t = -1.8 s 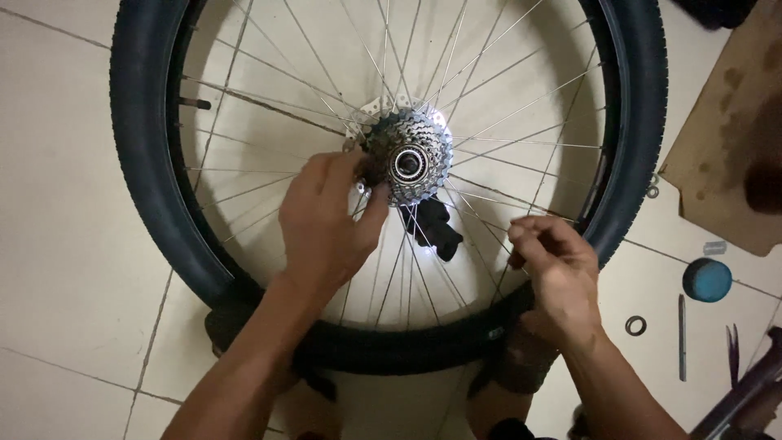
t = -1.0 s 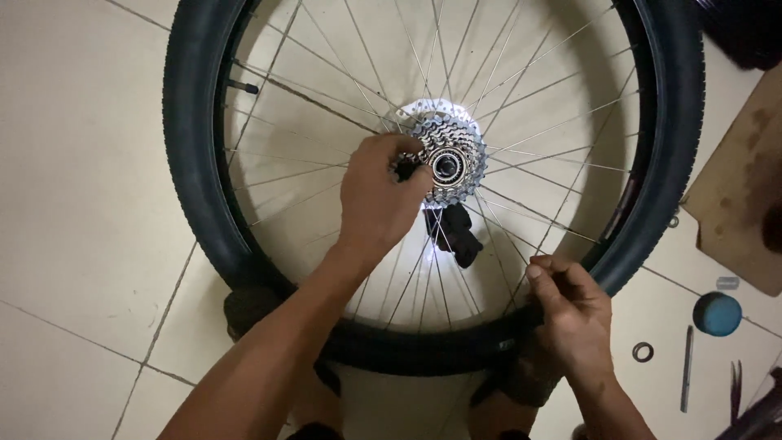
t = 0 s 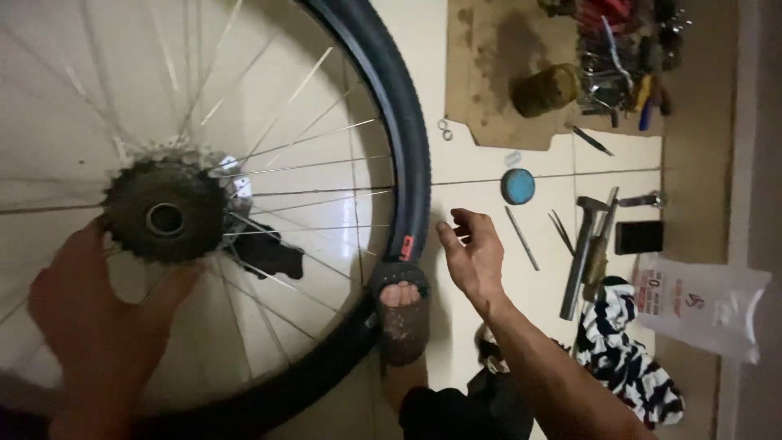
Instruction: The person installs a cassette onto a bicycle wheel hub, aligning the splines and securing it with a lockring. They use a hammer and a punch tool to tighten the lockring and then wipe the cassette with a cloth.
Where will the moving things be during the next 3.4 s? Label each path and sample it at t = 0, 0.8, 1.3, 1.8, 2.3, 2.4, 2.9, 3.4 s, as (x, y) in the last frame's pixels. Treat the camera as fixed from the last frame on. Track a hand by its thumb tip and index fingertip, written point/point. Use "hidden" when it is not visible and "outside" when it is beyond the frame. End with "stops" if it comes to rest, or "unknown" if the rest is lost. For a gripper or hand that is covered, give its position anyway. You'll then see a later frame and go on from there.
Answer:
metal lockring: (484, 249) (484, 249) (487, 247) (468, 236) (441, 220) (389, 238) (202, 275) (149, 244)
right hand: (445, 225)/(453, 215) (524, 234)/(529, 232) (484, 258)/(495, 240) (490, 261)/(494, 244) (452, 223)/(437, 227) (405, 238)/(384, 245) (215, 276)/(195, 295) (166, 236)/(163, 236)

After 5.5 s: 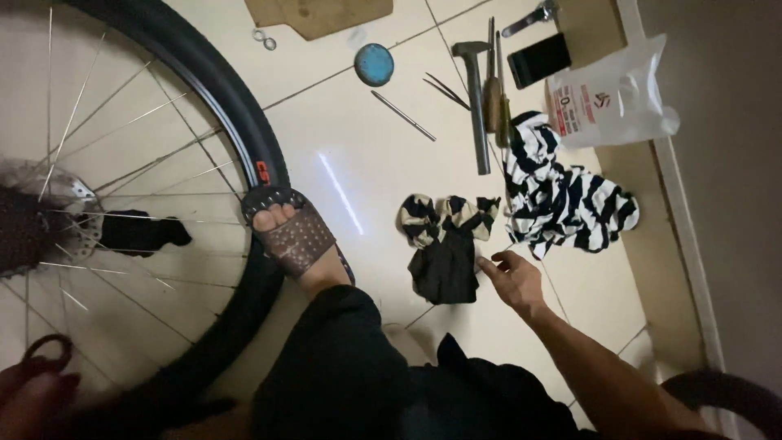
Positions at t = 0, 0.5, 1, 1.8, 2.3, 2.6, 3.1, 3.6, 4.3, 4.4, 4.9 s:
metal lockring: hidden hidden (47, 420) hidden hidden hidden hidden (389, 325) (385, 318) (385, 317) (382, 310)
black cloth: (444, 269) (445, 269) (514, 262) (309, 296) (327, 297) (339, 301) (349, 322) (383, 288) (354, 301) (357, 307) (380, 280)
right hand: (476, 259)/(494, 261) (461, 279)/(466, 273) (593, 298)/(587, 272) (413, 349)/(379, 312) (448, 387)/(400, 329) (409, 365)/(382, 318) (433, 420)/(380, 351) (461, 354)/(455, 315) (455, 363)/(442, 364) (455, 365)/(454, 364) (476, 281)/(408, 213)

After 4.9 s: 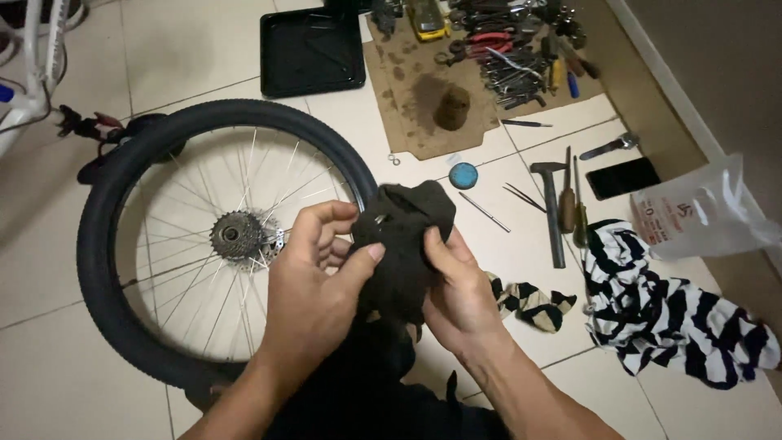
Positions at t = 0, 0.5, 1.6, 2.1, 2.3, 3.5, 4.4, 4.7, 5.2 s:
metal lockring: (380, 221) (387, 235) (384, 249) (383, 254) (377, 252) hidden (319, 274) (269, 275) (239, 287)
black cloth: (401, 248) (382, 248) (388, 257) (380, 260) (382, 265) (385, 275) (428, 285) (341, 311) hidden
left hand: (376, 249)/(357, 216) (379, 271)/(359, 235) (364, 277)/(356, 239) (358, 265)/(360, 234) (356, 264)/(356, 229) (352, 284)/(354, 256) (316, 283)/(323, 253) (264, 279)/(274, 265) (232, 284)/(244, 281)
right hand: (431, 229)/(412, 205) (399, 216)/(381, 204) (426, 218)/(390, 214) (398, 245)/(394, 223) (398, 253)/(400, 222) (398, 271)/(413, 246) (450, 280)/(458, 253) (341, 291)/(336, 259) (247, 286)/(240, 282)

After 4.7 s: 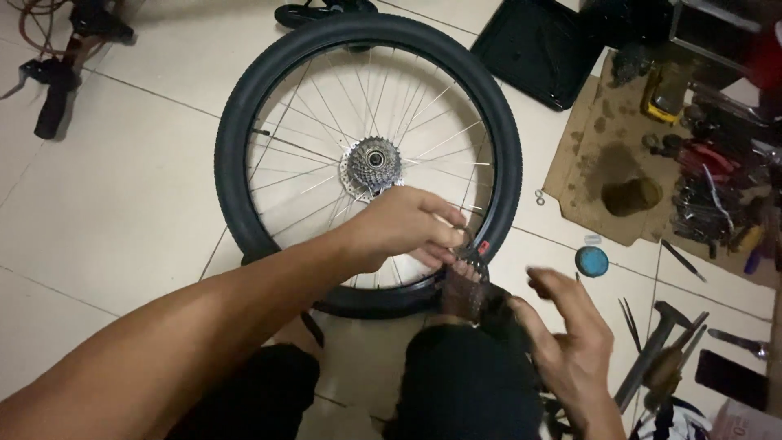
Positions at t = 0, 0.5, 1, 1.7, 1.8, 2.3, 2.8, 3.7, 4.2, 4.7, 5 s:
metal lockring: (462, 238) (404, 219) (384, 198) (372, 151) stops
left hand: (463, 240)/(466, 230) (400, 212)/(407, 215) (373, 192)/(376, 192) (365, 144)/(367, 146) stops
right hand: (514, 304)/(529, 271) (415, 225)/(410, 215) (397, 196)/(396, 200) (381, 150)/(381, 145) (382, 150)/(381, 144) (384, 156)/(383, 145) (384, 153)/(382, 143) (384, 151)/(389, 147) stops

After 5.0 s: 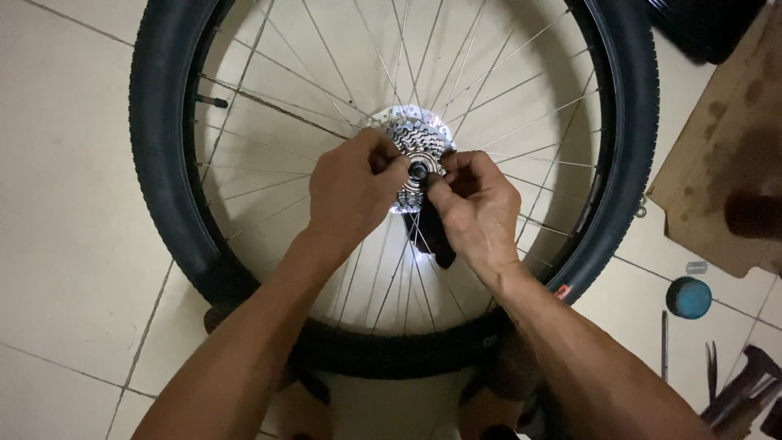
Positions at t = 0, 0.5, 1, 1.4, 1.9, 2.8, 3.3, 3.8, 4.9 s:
black tweezers: (711, 370) (711, 370) (711, 370) (711, 370) (711, 370) (711, 370) (724, 365) hidden (463, 229)
left hand: (405, 161)/(396, 155) (410, 181)/(396, 171) stops
right hand: (431, 179)/(440, 168) (437, 159)/(441, 159) (437, 162)/(445, 158) (438, 165)/(444, 158) (438, 163)/(443, 158) (631, 295)/(637, 292) (705, 377)/(727, 376) (716, 358)/(721, 357) (457, 212)/(451, 214)

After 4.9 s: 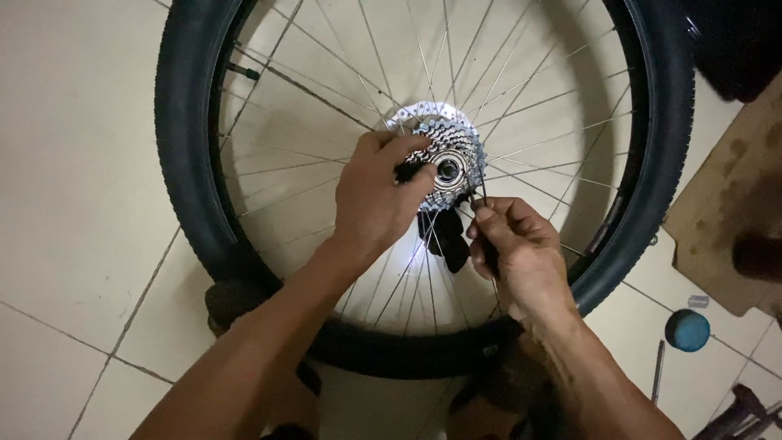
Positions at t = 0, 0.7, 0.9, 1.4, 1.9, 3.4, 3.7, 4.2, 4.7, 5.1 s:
black tweezers: (486, 226) (484, 206) (487, 194) (498, 193) (472, 217) (461, 228) (454, 231) (473, 206) (491, 208) (459, 231)
right hand: (480, 209)/(473, 210) (484, 207)/(480, 202) (491, 195)/(489, 184) (501, 204)/(496, 193) (472, 225)/(468, 225) (456, 226)/(456, 229) (452, 225)/(455, 229) (476, 203)/(482, 204) (484, 213)/(488, 212) (457, 231)/(458, 231)

